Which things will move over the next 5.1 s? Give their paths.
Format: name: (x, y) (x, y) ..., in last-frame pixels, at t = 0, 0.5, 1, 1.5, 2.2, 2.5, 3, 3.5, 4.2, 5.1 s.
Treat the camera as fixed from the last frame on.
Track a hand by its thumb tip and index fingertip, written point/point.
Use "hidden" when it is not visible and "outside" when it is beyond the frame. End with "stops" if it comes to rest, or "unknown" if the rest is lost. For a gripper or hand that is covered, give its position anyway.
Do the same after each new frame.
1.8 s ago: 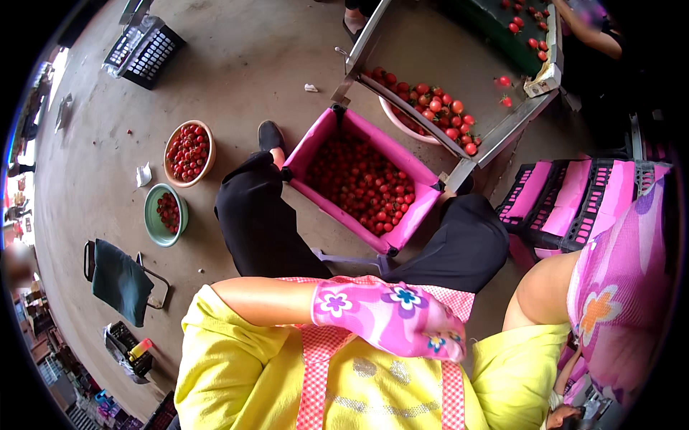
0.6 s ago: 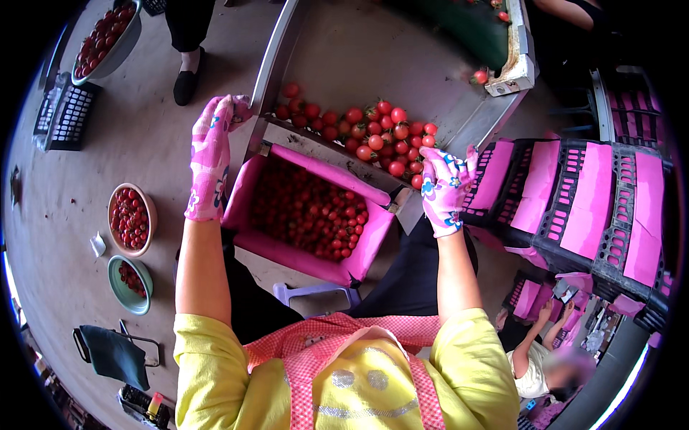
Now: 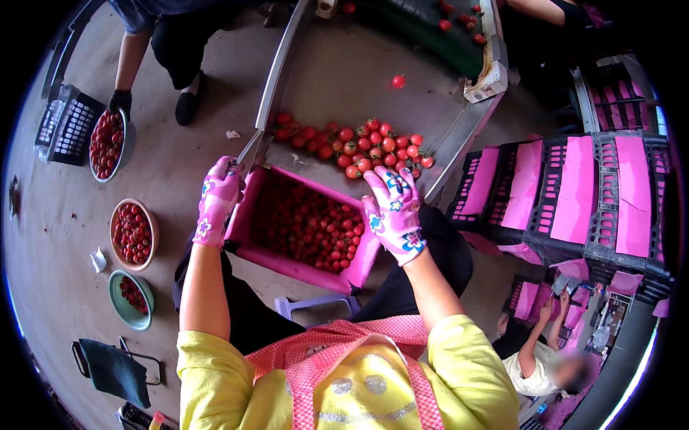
metal chute gate with lever handle: (328, 175) (332, 181) (331, 189) (328, 182) (326, 190) (326, 179) (332, 177) (326, 172) (334, 168) (334, 168)
left hand: (234, 167)/(241, 166) (237, 180)/(238, 174) (241, 180)/(239, 176) (244, 181)/(241, 175) (247, 179)/(243, 179) (244, 181)/(243, 178) (245, 186)/(244, 181) (246, 179)/(241, 178) (251, 131)/(239, 109) (185, 230)/(178, 214)
right hand: (368, 197)/(370, 174) (350, 192)/(353, 163) (303, 176)/(308, 144) (377, 194)/(390, 169) (387, 176)/(397, 159) (360, 204)/(365, 191) (281, 181)/(280, 161) (354, 236)/(352, 223) (374, 268)/(374, 260) (405, 242)/(407, 236)

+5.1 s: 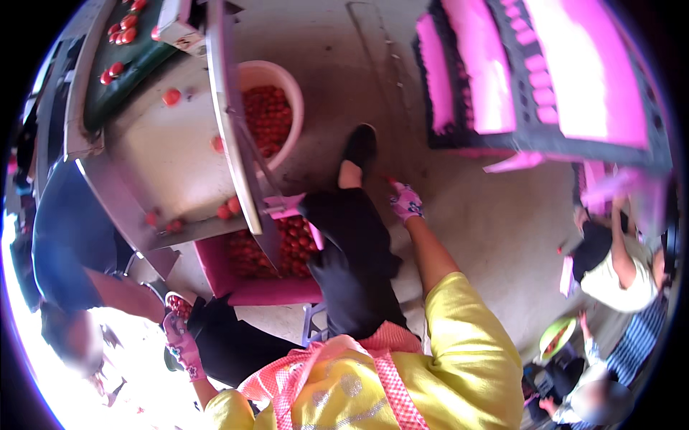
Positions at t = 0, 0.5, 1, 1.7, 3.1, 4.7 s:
left hand: (176, 322)/(169, 314) (186, 342)/(180, 335) (184, 330)/(180, 326) (192, 341)/(188, 338) (187, 332)/(183, 327) (155, 275)/(149, 265)
right hand: (392, 195)/(392, 185) (400, 181)/(402, 177) (329, 266)/(329, 255) (223, 192)/(220, 190) (357, 120)/(349, 116) (232, 221)/(220, 197)

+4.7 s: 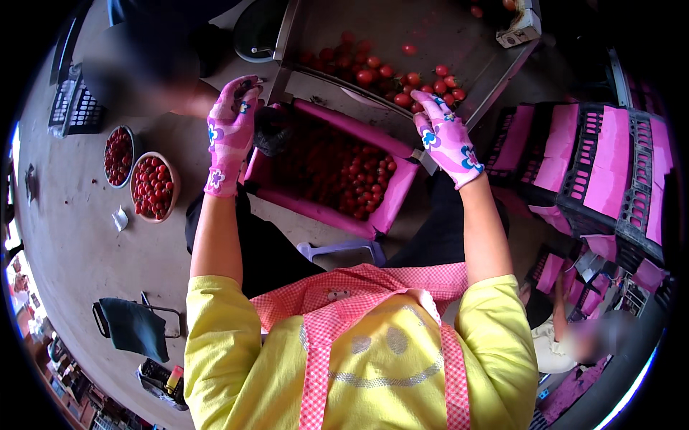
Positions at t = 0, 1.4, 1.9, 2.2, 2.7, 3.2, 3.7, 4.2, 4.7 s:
metal chute gate with lever handle: (350, 95) (354, 115) (351, 114) (350, 115) (350, 114) (348, 113) (350, 111) stops
left hand: (249, 92)/(251, 78) (252, 122)/(255, 112) (254, 119)/(255, 115) (256, 119)/(255, 117) (261, 121)/(257, 120) stops
right hand: (418, 116)/(417, 94) (317, 96)/(315, 68) (415, 88)/(420, 63) (412, 106)/(424, 80) (380, 140)/(386, 112) (320, 113)/(322, 83) (377, 117)/(383, 88) (402, 138)/(409, 111) (438, 96)/(448, 82)

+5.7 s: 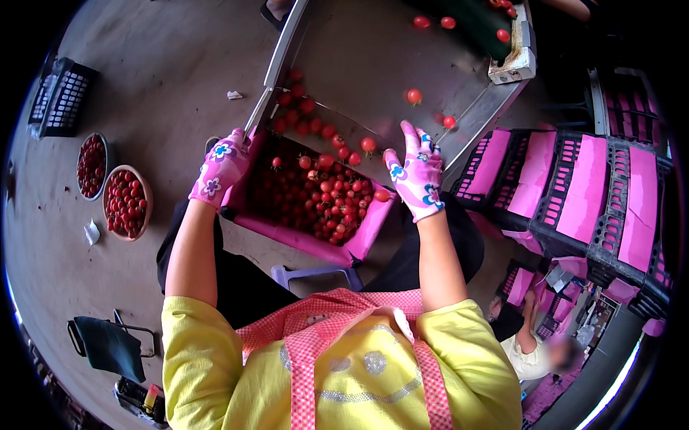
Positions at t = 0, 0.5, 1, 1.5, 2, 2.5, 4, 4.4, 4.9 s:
pink-lined plastic crate: (312, 198) (312, 198) (312, 198) (312, 198) (312, 198) (304, 192) (293, 189) stops
left hand: (247, 144)/(244, 141) (246, 143)/(245, 140) (251, 138)/(246, 139) (249, 144)/(248, 144) (249, 116)/(248, 110) (224, 111)/(224, 87) (210, 195)/(198, 177) stops
right hand: (386, 154)/(401, 126) (366, 192)/(369, 185) (346, 167)/(347, 156) (295, 151)/(296, 130) (363, 194)/(361, 185) (350, 228)/(348, 217) (356, 216)/(360, 210) (365, 218)/(369, 212) (365, 219)/(370, 215)

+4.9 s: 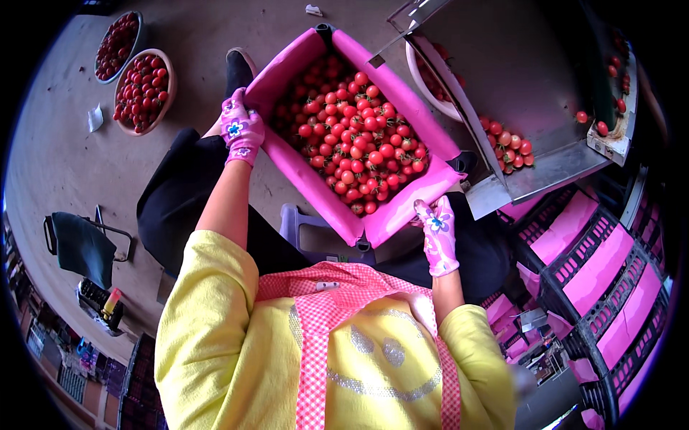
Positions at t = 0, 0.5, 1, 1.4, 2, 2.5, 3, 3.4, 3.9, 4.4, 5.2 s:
pink-lined plastic crate: (352, 138) (349, 134) (347, 137) (348, 139) (358, 145) (359, 154) (355, 147) (350, 144) (359, 145) (373, 157) (365, 152)
metal chute gate with lever handle: (447, 102) (447, 102) (447, 102) (447, 102) (447, 102) (447, 102) (447, 102) (447, 102) (451, 109) (430, 112) (414, 107)
left hand: (250, 110)/(241, 89) (241, 105)/(231, 86) (243, 108)/(233, 87) (248, 116)/(234, 91) (296, 97)/(286, 79) (313, 111)/(303, 96) (291, 98)/(285, 84) (310, 10)/(321, 2) outside (325, 37)/(338, 28) (323, 74)/(315, 63)
right hand: (417, 200)/(422, 197) (416, 201)/(421, 194) (417, 202)/(421, 192) (419, 204)/(420, 195) (410, 202)/(412, 200) (410, 207)/(412, 206) (404, 199)/(407, 195) (407, 199)/(410, 200) (408, 219)/(411, 214) (422, 216)/(425, 202) (431, 144)/(442, 122)

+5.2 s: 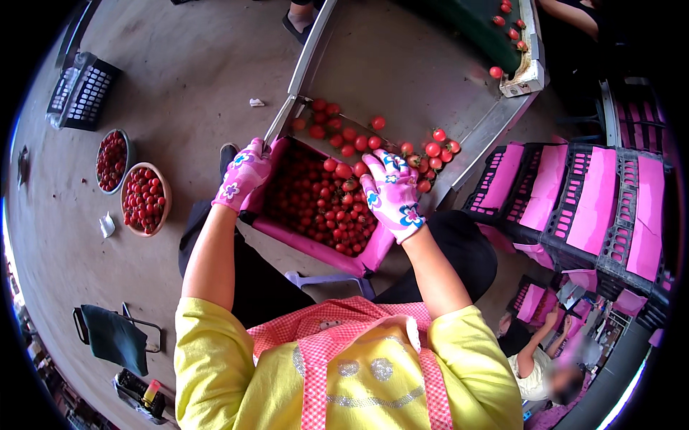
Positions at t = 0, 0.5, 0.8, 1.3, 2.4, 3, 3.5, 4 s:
right hand: (365, 176)/(367, 155) (379, 157)/(378, 139) (340, 194)/(333, 186) (319, 182)/(315, 177) (296, 204)/(295, 191) (369, 191)/(363, 167) (423, 164)/(428, 153) (373, 188)/(371, 172)

